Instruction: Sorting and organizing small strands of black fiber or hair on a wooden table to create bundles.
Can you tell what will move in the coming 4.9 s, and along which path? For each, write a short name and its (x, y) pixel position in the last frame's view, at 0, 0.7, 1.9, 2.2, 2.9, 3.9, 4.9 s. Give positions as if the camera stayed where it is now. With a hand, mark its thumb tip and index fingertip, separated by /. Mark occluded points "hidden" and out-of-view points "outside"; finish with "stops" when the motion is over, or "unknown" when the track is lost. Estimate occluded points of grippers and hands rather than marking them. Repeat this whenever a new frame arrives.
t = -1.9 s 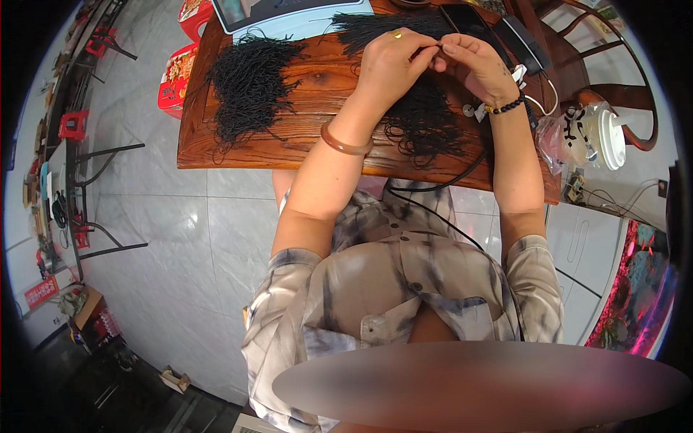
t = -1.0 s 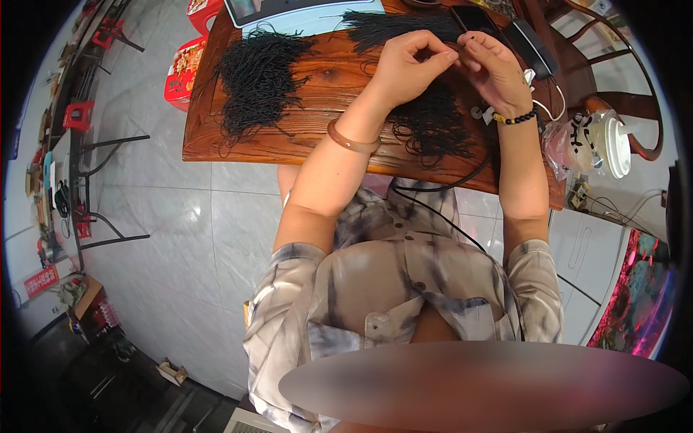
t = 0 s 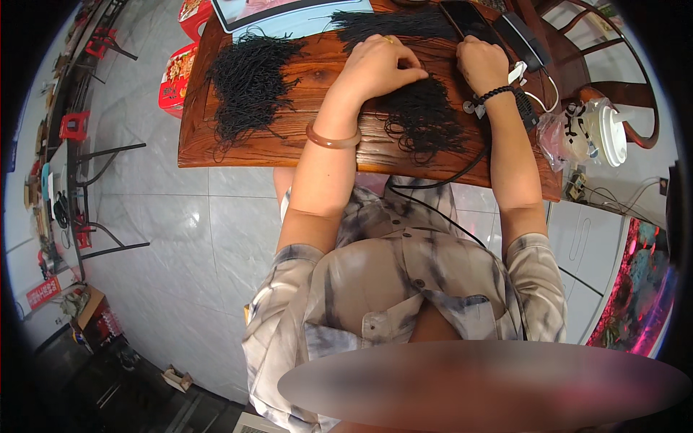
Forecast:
thin black cord: hidden (445, 54) (427, 18) (442, 23) (437, 41) (434, 34) (432, 43)
left hand: (419, 71)/(413, 64) (443, 62)/(445, 47) (363, 4)/(372, 2) (402, 21)/(404, 19) (432, 47)/(429, 41) (429, 38)/(432, 37) (429, 51)/(426, 45)
right hand: (464, 54)/(465, 54) (453, 54)/(458, 45) (485, 27)/(481, 23) (480, 30)/(475, 23) (446, 38)/(444, 30) (444, 37)/(439, 23) (445, 50)/(441, 43)

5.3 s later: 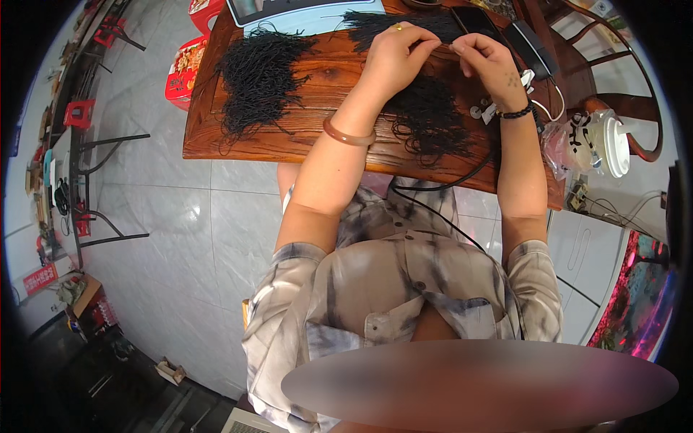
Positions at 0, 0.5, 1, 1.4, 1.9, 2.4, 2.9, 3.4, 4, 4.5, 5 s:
thin black cord: (445, 44) (446, 52) (446, 52) (449, 40) (454, 45) (427, 73) hidden hidden hidden hidden hidden
thin black cord: hidden hidden hidden hidden hidden hidden (454, 46) (438, 39) (443, 20) (449, 43) (449, 39)
left hand: (434, 44)/(432, 40) (434, 56)/(440, 53) (442, 52)/(440, 46) (439, 43)/(439, 39) (440, 51)/(438, 51) (424, 60)/(422, 55) (443, 58)/(447, 43) (429, 31)/(433, 26) (392, 12)/(396, 9) (442, 48)/(440, 41) (445, 44)/(450, 41)
right hand: (458, 48)/(453, 47) (447, 58)/(455, 55) (447, 56)/(447, 50) (461, 40)/(449, 36) (471, 42)/(463, 38) (462, 52)/(463, 48) (463, 55)/(467, 49) (442, 56)/(433, 35) (495, 30)/(489, 22) (456, 45)/(450, 37) (458, 42)/(451, 34)

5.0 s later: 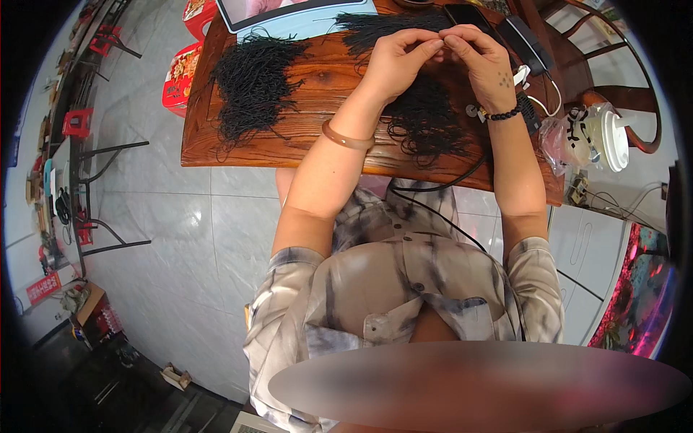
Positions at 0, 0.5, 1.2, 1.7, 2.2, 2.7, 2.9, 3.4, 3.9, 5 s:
thin black cord: (442, 38) (438, 42) (444, 44) (438, 54) (440, 48) (443, 39) (438, 39) (456, 47) (415, 73) hidden
left hand: (438, 43)/(443, 39) (432, 45)/(430, 39) (437, 48)/(434, 44) (429, 59)/(430, 56) (436, 50)/(435, 43) (435, 43)/(433, 38) (436, 44)/(434, 39) (443, 56)/(439, 59) (412, 61)/(407, 57) (411, 21)/(415, 17)
right hand: (452, 41)/(444, 32) (449, 45)/(445, 32) (447, 41)/(441, 42) (442, 59)/(446, 53) (443, 51)/(440, 48) (460, 38)/(445, 35) (444, 46)/(436, 34) (471, 40)/(462, 39) (458, 46)/(460, 41) (434, 54)/(425, 39)

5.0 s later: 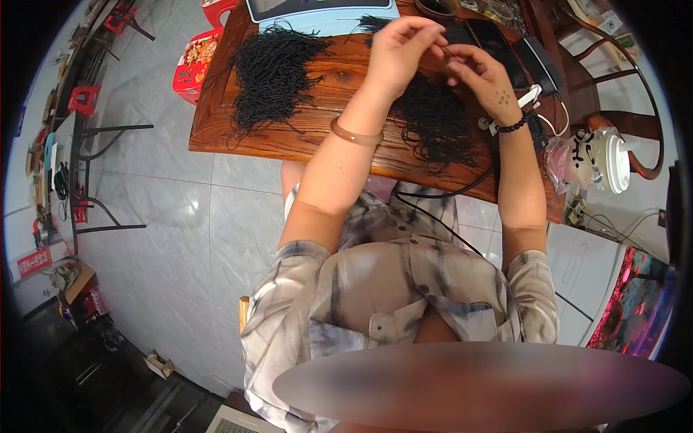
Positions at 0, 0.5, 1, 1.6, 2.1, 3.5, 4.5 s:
thin black cord: (448, 52) (456, 28) (463, 53) (465, 57) (467, 54) (463, 55) (460, 63)
left hand: (436, 32)/(440, 27) (402, 15)/(406, 13) (453, 54)/(453, 51) (459, 66)/(457, 59) (462, 61)/(465, 53) (452, 57)/(449, 51) (455, 62)/(453, 56)
right hand: (453, 65)/(445, 50) (510, 45)/(504, 39) (476, 55)/(470, 47) (473, 53)/(472, 47) (475, 57)/(469, 51) (478, 58)/(467, 60) (460, 68)/(458, 64)

